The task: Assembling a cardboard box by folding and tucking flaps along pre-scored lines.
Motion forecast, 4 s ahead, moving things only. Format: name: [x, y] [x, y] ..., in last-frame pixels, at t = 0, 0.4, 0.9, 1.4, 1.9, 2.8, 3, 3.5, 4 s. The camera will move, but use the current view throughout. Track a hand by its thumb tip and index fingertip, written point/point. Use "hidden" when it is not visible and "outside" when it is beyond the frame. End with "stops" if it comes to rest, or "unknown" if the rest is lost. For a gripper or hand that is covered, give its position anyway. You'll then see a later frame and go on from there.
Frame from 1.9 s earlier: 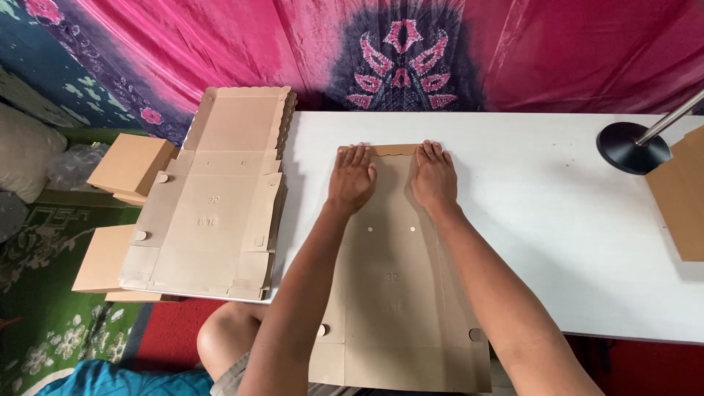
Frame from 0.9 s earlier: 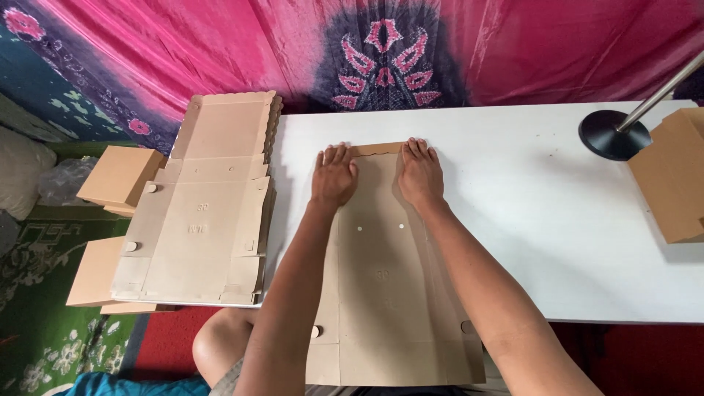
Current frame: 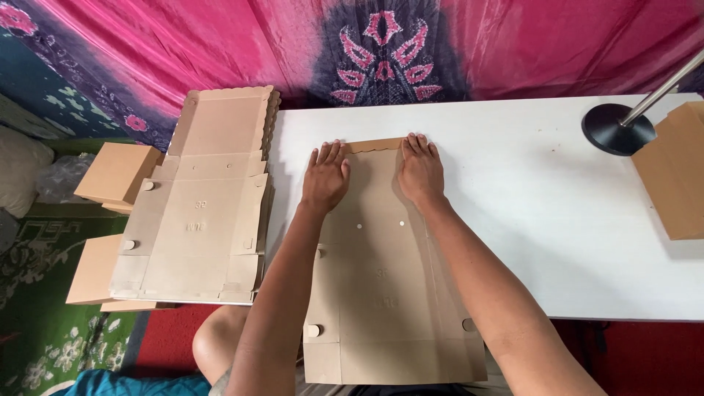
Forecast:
left hand: [345, 161]/[344, 147] [353, 158]/[346, 146] [374, 163]/[373, 148] [354, 161]/[345, 149] [370, 163]/[367, 146] [334, 166]/[335, 149] stops
right hand: [406, 160]/[404, 141] [406, 160]/[404, 141] [404, 160]/[404, 141] [403, 161]/[404, 141] [405, 160]/[404, 140] [353, 165]/[343, 150] [387, 158]/[379, 145] [347, 168]/[337, 154] [418, 153]/[406, 136]

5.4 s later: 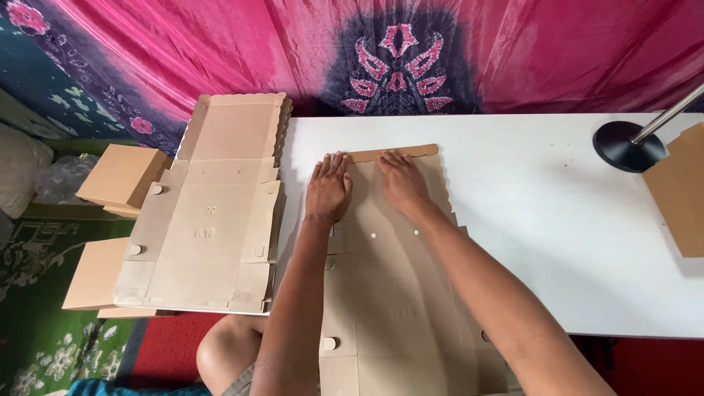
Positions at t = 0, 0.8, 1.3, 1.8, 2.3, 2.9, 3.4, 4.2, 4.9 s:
right hand: [387, 174]/[379, 160] [382, 171]/[374, 158] [385, 174]/[381, 161] [435, 165]/[431, 149] [377, 173]/[371, 158] [385, 169]/[382, 157] [430, 166]/[425, 151] [414, 168]/[408, 152] [426, 168]/[424, 150]

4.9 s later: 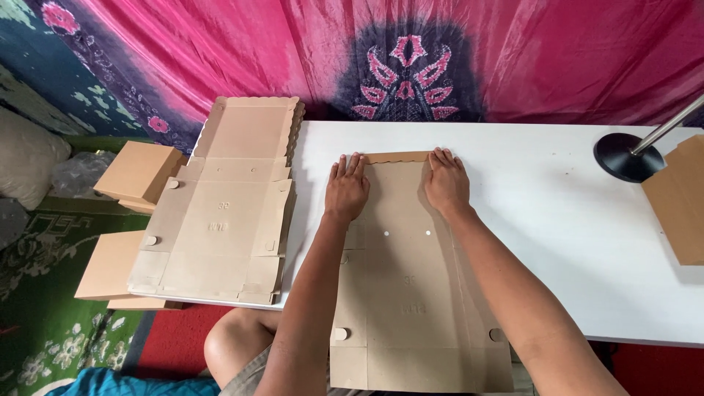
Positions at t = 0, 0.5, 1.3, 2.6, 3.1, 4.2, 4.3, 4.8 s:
left hand: [363, 177]/[364, 159] [364, 177]/[365, 159] [355, 151]/[358, 151] [364, 153]/[373, 146] [364, 162]/[367, 142] [376, 154]/[380, 145] [395, 163]/[399, 153] [396, 170]/[395, 160]
right hand: [432, 171]/[431, 154] [391, 175]/[386, 160] [446, 144]/[449, 136] [442, 147]/[438, 139] [439, 153]/[440, 139] [436, 161]/[430, 154] [423, 161]/[415, 154] [418, 169]/[416, 158]

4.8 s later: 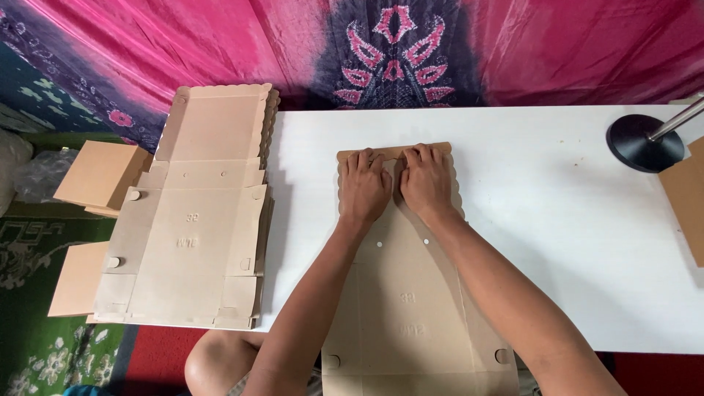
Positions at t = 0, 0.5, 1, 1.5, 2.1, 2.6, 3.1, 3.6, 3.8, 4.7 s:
brown die-cut cardboard box blank: [405, 267] [405, 269] [405, 267] [404, 265] [404, 265] [399, 265] [400, 265] [399, 263] [397, 263] [399, 253]
left hand: [384, 171]/[382, 158] [395, 174]/[393, 157] [391, 174]/[389, 156] [377, 170]/[362, 155] [376, 169]/[361, 157] [383, 173]/[385, 156] [336, 150]/[337, 141] [354, 148]/[348, 129] [351, 150]/[347, 130] [347, 148]/[352, 124]
right hand: [408, 168]/[406, 155] [409, 170]/[404, 157] [409, 170]/[409, 156] [428, 164]/[430, 151] [428, 168]/[428, 151] [409, 173]/[409, 156] [443, 140]/[443, 133] [439, 133]/[440, 126] [437, 138]/[438, 126] [445, 140]/[441, 120]

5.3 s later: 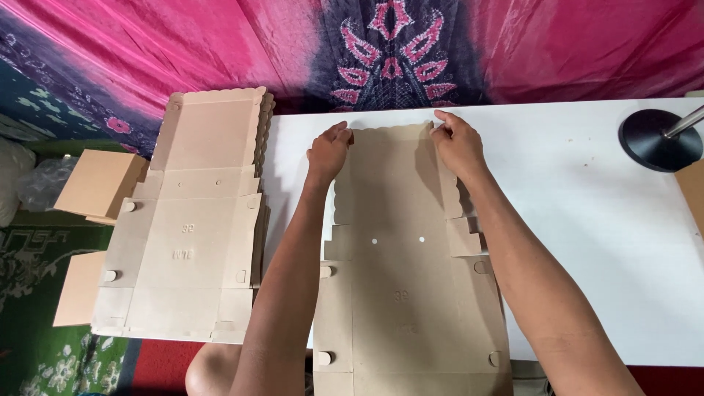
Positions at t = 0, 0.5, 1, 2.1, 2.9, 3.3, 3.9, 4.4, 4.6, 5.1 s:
brown die-cut cardboard box blank: [399, 263] [400, 266] [400, 267] [403, 280] [403, 274] [402, 269] [402, 267] [402, 275] stops
left hand: [345, 129]/[346, 123] [345, 142]/[352, 140] [339, 130]/[334, 124] outside/[332, 391] outside outside/[341, 395] outside/[343, 389] outside/[345, 376] outside/[353, 367] [355, 393]/[350, 357]
right hand: [436, 133]/[433, 115] [438, 136]/[434, 130] [438, 132]/[444, 115] outside/[526, 380] outside outside outside outside/[496, 372] [491, 394]/[490, 364] [487, 389]/[490, 362]

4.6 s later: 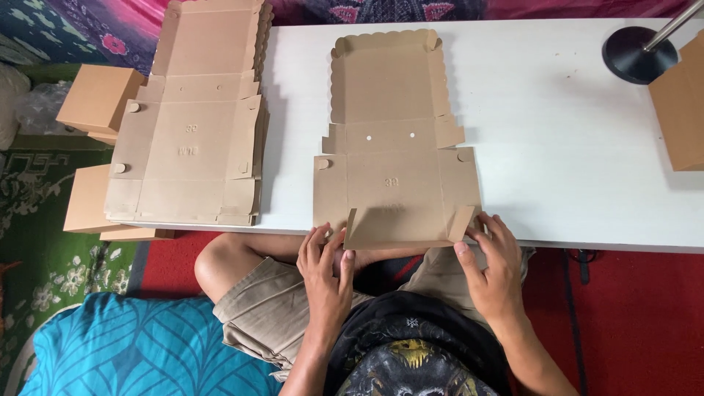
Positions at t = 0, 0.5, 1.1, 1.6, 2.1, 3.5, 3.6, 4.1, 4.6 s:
left hand: [348, 252]/[345, 232] [346, 246]/[343, 229] [342, 244]/[342, 231] [340, 247]/[332, 223] [318, 229]/[308, 209] [448, 211]/[445, 203] [448, 210]/[445, 202] [440, 217]/[447, 204] [446, 219]/[453, 206]
right hand: [462, 247]/[463, 231] [459, 246]/[464, 230] [458, 246]/[469, 216] [455, 244]/[463, 215] [447, 244]/[459, 218] [454, 222]/[459, 194] stops

